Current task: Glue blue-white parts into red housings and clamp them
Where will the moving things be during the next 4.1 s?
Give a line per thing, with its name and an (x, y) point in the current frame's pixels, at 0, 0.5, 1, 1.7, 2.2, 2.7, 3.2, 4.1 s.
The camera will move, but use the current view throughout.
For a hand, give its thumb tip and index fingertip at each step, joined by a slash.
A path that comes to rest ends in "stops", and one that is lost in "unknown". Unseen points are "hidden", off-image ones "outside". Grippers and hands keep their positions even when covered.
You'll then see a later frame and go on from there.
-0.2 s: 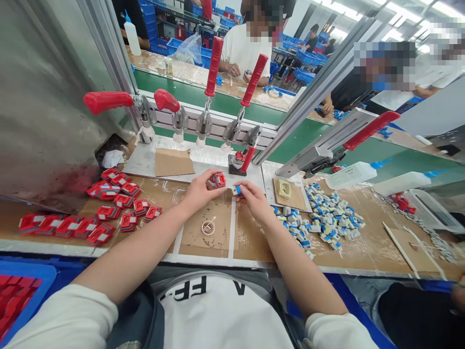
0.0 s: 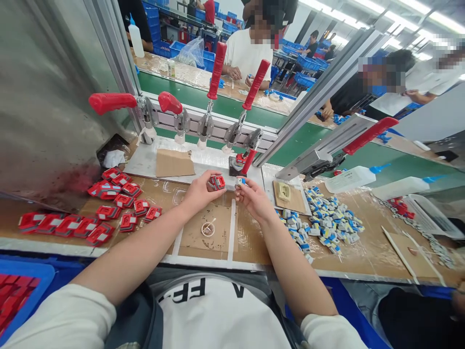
red plastic housing: (216, 182) (218, 186) (218, 186) (234, 178) (235, 175) (227, 163) (241, 162) (240, 158)
blue-white plastic part: (242, 181) (227, 184) (226, 185) hidden hidden hidden hidden hidden
red toggle clamp handle: (248, 161) (248, 161) (248, 161) (248, 161) (248, 161) (248, 161) (265, 157) (260, 161)
left hand: (226, 190)/(221, 177) (223, 196)/(220, 182) (220, 194)/(217, 182) (231, 187)/(232, 169) (241, 181)/(236, 169) (233, 170)/(228, 161) (243, 169)/(242, 160) (244, 163)/(242, 154)
right hand: (241, 182)/(236, 179) (228, 182)/(227, 182) (223, 186)/(222, 188) (233, 179)/(227, 182) (231, 175)/(226, 189) (249, 173)/(248, 169) (268, 186)/(270, 165) (266, 167)/(257, 163)

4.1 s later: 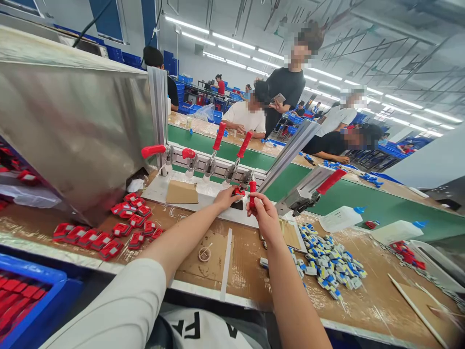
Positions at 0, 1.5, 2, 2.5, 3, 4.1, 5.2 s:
left hand: (242, 196)/(240, 189) (242, 196)/(241, 189) (241, 195)/(240, 190) (242, 196)/(241, 190) (242, 195)/(241, 189) (229, 200)/(232, 194) (248, 250)/(252, 246)
right hand: (255, 199)/(249, 196) (253, 200)/(247, 201) (252, 201)/(247, 201) (251, 202)/(246, 204) (253, 202)/(248, 203) (237, 206)/(233, 205) (251, 246)/(246, 268)

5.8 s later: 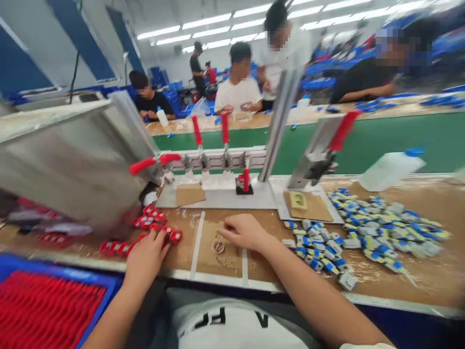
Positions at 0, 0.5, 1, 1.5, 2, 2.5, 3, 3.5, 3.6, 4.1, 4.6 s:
red plastic housing: (174, 236) (187, 232) (220, 206) (226, 213) (226, 214) (226, 213) (225, 214) (226, 215) (227, 215) (227, 215) (224, 210)
thin glue applicator stick: (220, 242) (220, 244) (219, 243) (234, 210) (233, 210) (234, 214) (224, 240) (234, 209) (234, 209) (235, 211) (222, 243)
left hand: (168, 241)/(167, 237) (191, 239)/(186, 226) (226, 216)/(222, 202) (231, 223)/(230, 211) (231, 223)/(230, 212) (231, 222)/(229, 211) (229, 222)/(229, 211) (231, 223)/(231, 212) (231, 224)/(232, 212) (231, 224)/(231, 212) (229, 219)/(228, 207)
right hand: (220, 231)/(233, 235) (219, 241)/(230, 247) (220, 242)/(232, 247) (236, 203)/(246, 218) (233, 203)/(245, 216) (236, 208)/(246, 218) (222, 239)/(236, 241) (236, 202)/(248, 215) (235, 202)/(247, 214) (236, 205)/(247, 216) (217, 241)/(231, 246)

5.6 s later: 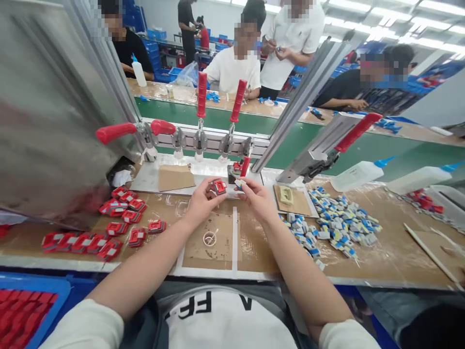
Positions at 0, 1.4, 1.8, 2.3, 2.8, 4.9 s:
red plastic housing: (217, 187) (226, 202) (225, 197) (236, 196) (223, 173) (239, 169)
blue-white plastic part: (239, 184) (232, 202) hidden hidden hidden hidden
left hand: (227, 196)/(221, 181) (230, 193)/(218, 206) (232, 194)/(218, 201) (231, 204)/(235, 191) (228, 178)/(224, 172) (243, 173)/(242, 165)
right hand: (242, 187)/(238, 182) (227, 207)/(221, 192) (220, 209)/(220, 186) (230, 195)/(233, 178) (246, 178)/(248, 178) (252, 178)/(248, 176)

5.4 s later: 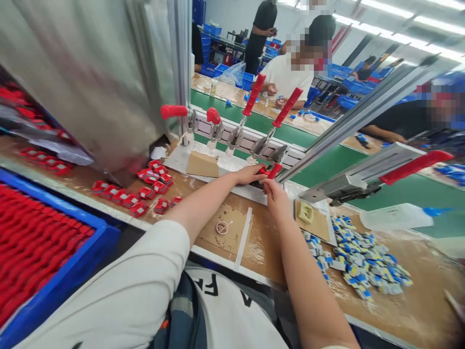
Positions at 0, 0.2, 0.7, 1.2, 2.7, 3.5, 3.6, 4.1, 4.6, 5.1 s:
red plastic housing: (176, 202) (176, 202) (178, 201) (244, 193) (238, 198) (239, 197) (238, 197) (239, 197) (239, 196) (238, 192)
thin glue applicator stick: (225, 226) (225, 226) (224, 226) (225, 225) (253, 198) (250, 197) (250, 197) (249, 198) (252, 200) (235, 218)
left hand: (266, 177)/(270, 170) (255, 184)/(257, 173) (176, 208)/(175, 203) (247, 201)/(248, 194) (242, 206)/(241, 198) (242, 206)/(241, 197) (243, 206)/(242, 197) (245, 206)/(241, 198) (246, 205)/(243, 195) (245, 203)/(241, 192)
right hand: (265, 184)/(258, 184) (261, 185)/(257, 182) (224, 222)/(236, 229) (225, 227)/(239, 233) (259, 197)/(267, 207) (256, 194)/(263, 207) (254, 194)/(263, 207) (249, 193)/(255, 206) (255, 192)/(261, 207) (232, 211)/(247, 223)

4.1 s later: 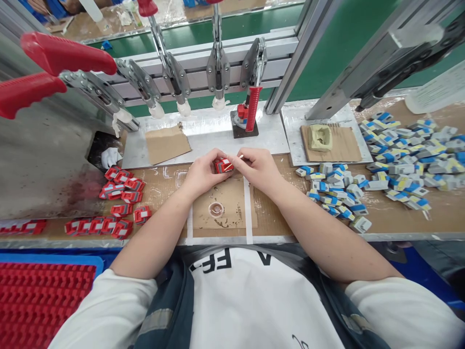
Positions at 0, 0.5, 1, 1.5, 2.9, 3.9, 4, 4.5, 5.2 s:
red plastic housing: (224, 165) (223, 163) (219, 160) (220, 162) (221, 162) (218, 155) (216, 155) (212, 158) (219, 171)
blue-white plastic part: (304, 171) (304, 171) (304, 171) (304, 171) (304, 171) (283, 170) (261, 165) (232, 151) (229, 166)
thin glue applicator stick: (232, 163) (235, 164) (223, 197) (218, 205) (229, 172) (217, 207) stops
left hand: (234, 173)/(226, 164) (233, 171)/(227, 160) (231, 170)/(223, 158) (229, 171)/(224, 161) (231, 172)/(225, 161) (228, 162)/(222, 149) (226, 161)/(220, 150) (217, 163)/(214, 151) (213, 164)/(230, 166)
right hand: (229, 158)/(244, 169) (234, 152)/(252, 167) (213, 194)/(239, 198) (212, 204)/(231, 210) (228, 164)/(247, 178) (276, 175)/(282, 168) (255, 174)/(260, 162) (230, 162)/(229, 149) (229, 178)/(222, 159)

